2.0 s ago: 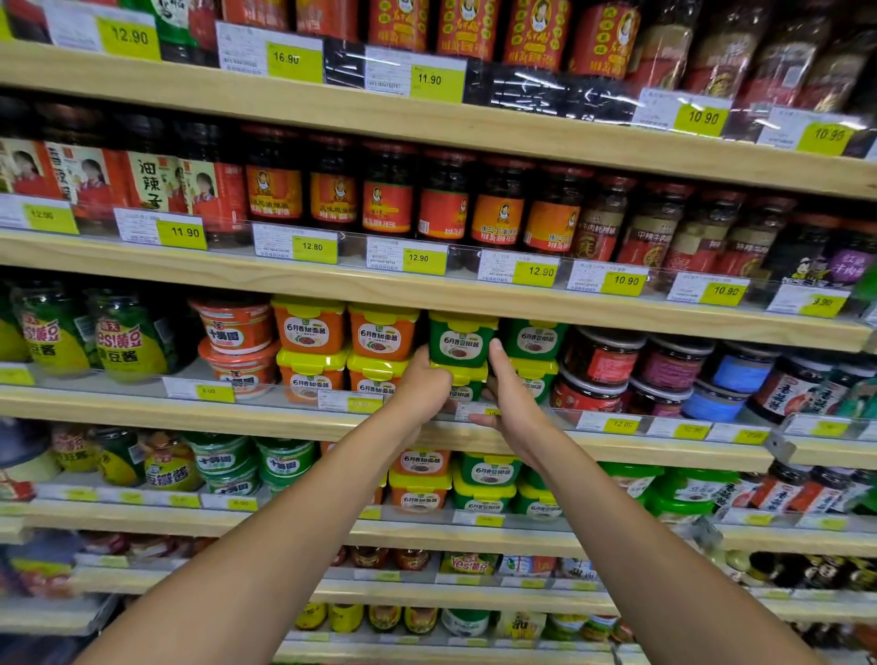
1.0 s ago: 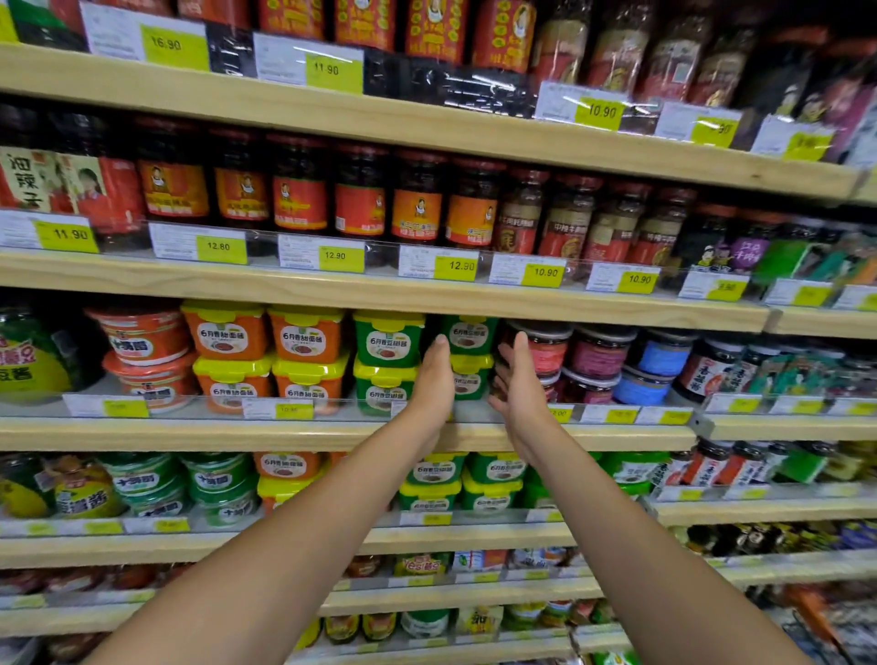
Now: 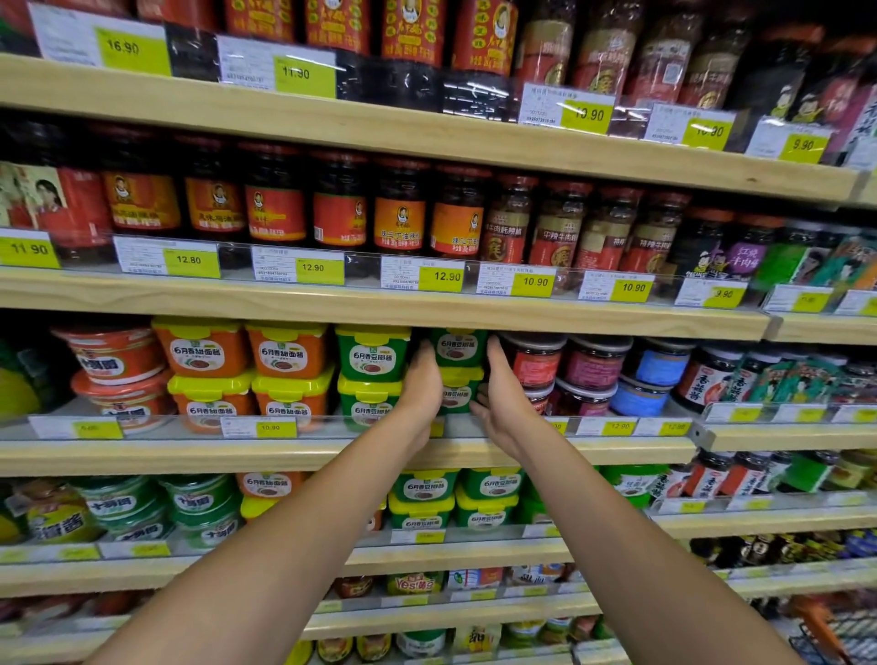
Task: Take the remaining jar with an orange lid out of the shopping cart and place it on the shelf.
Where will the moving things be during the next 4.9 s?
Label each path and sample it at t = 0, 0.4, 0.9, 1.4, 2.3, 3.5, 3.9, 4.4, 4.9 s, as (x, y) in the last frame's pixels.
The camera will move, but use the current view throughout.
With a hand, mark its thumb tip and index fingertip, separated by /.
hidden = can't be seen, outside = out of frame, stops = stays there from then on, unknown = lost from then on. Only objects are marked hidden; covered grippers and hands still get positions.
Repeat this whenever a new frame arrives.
squat jar with red label: (539, 399) (539, 399) (539, 399) (539, 399) (520, 410) (517, 405) (525, 407) stops
left hand: (425, 340)/(440, 346) (429, 338)/(446, 347) (428, 347)/(446, 356) (423, 383)/(438, 394) (549, 387)/(522, 358) (517, 401)/(510, 360) (529, 388)/(533, 361) stops
right hand: (484, 341)/(459, 350) (481, 332)/(457, 348) (488, 348)/(475, 361) (520, 384)/(500, 396) (551, 373)/(540, 365) (568, 378)/(558, 368) stops

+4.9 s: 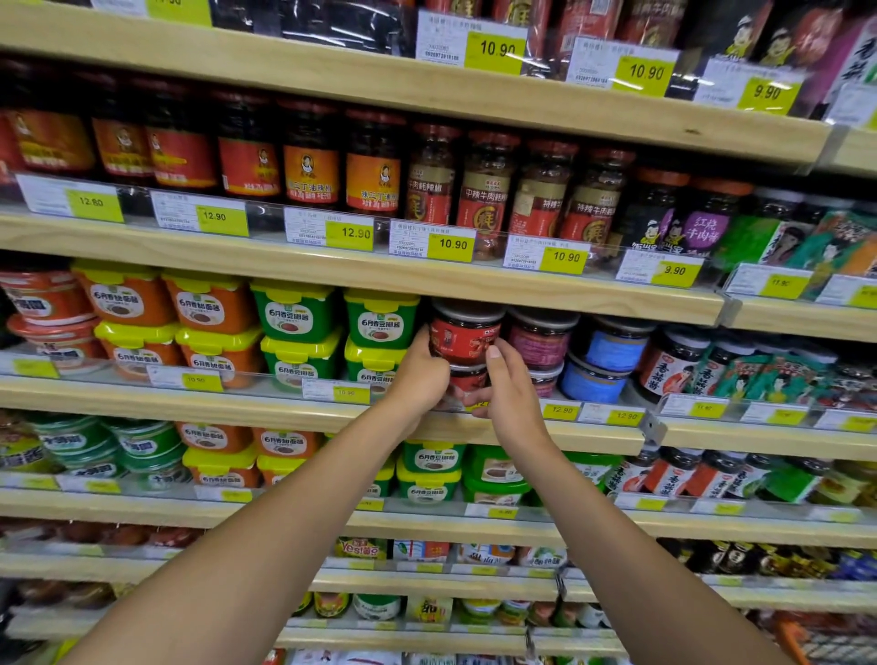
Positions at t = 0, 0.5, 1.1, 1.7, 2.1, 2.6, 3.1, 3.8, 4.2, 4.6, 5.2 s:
squat jar with red label: (466, 380) (466, 380) (457, 379) (442, 378) stops
squat jar with purple label: (541, 380) (541, 380) (541, 380) (541, 380) (535, 381) (536, 383) (526, 382) (528, 381) (527, 383) (526, 385) (514, 383)
left hand: (454, 356)/(457, 325) (456, 354)/(458, 327) (451, 385)/(455, 342) (468, 389)/(473, 351) (543, 379)/(517, 346) (541, 392)/(519, 349) (529, 391)/(516, 339) (528, 396)/(511, 337) (519, 400)/(507, 335) (517, 409)/(505, 344) (613, 406)/(590, 359)
right hand: (491, 349)/(492, 336) (491, 346)/(490, 338) (487, 347)/(475, 351) (526, 367)/(522, 358) (566, 355)/(561, 338) (584, 338)/(559, 346) (578, 345)/(554, 349) (572, 345)/(543, 357) (565, 345)/(542, 354) (565, 351)/(539, 357) (662, 368)/(642, 367)

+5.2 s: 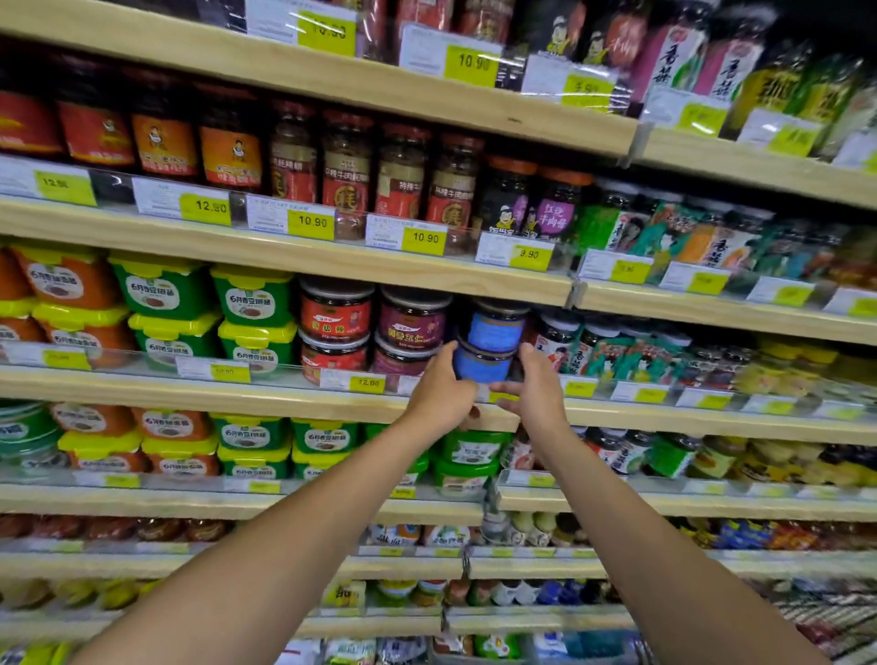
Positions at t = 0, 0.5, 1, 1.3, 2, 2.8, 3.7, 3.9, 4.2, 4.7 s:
squat jar with blue label: (482, 365) (497, 368) (498, 372) (494, 376) (500, 374) (501, 373) (491, 370) (488, 370) (484, 371) (471, 367)
left hand: (475, 381)/(464, 340) (508, 360)/(476, 330) (506, 367)/(495, 345) (495, 374)/(471, 344) (491, 367)/(467, 330) (529, 353)/(474, 316) (484, 357)/(471, 323) (481, 356)/(470, 324) (481, 353)/(466, 320) (427, 365)/(415, 350)
right hand: (525, 347)/(515, 347) (514, 357)/(508, 322) (512, 363)/(507, 326) (511, 381)/(513, 334) (530, 375)/(525, 332) (527, 377)/(523, 335) (507, 381)/(512, 331) (503, 379)/(507, 330) (492, 373)/(501, 328) (494, 370)/(506, 332)

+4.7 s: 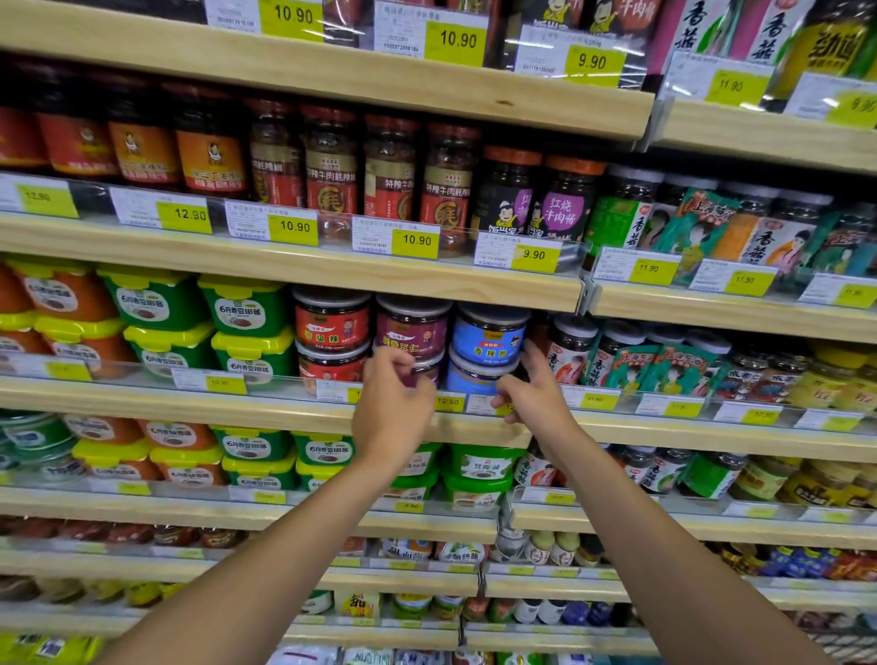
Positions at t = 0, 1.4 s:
left hand: (424, 378)/(410, 361) (346, 350)/(293, 318)
right hand: (500, 381)/(514, 340) (465, 361)/(508, 340)

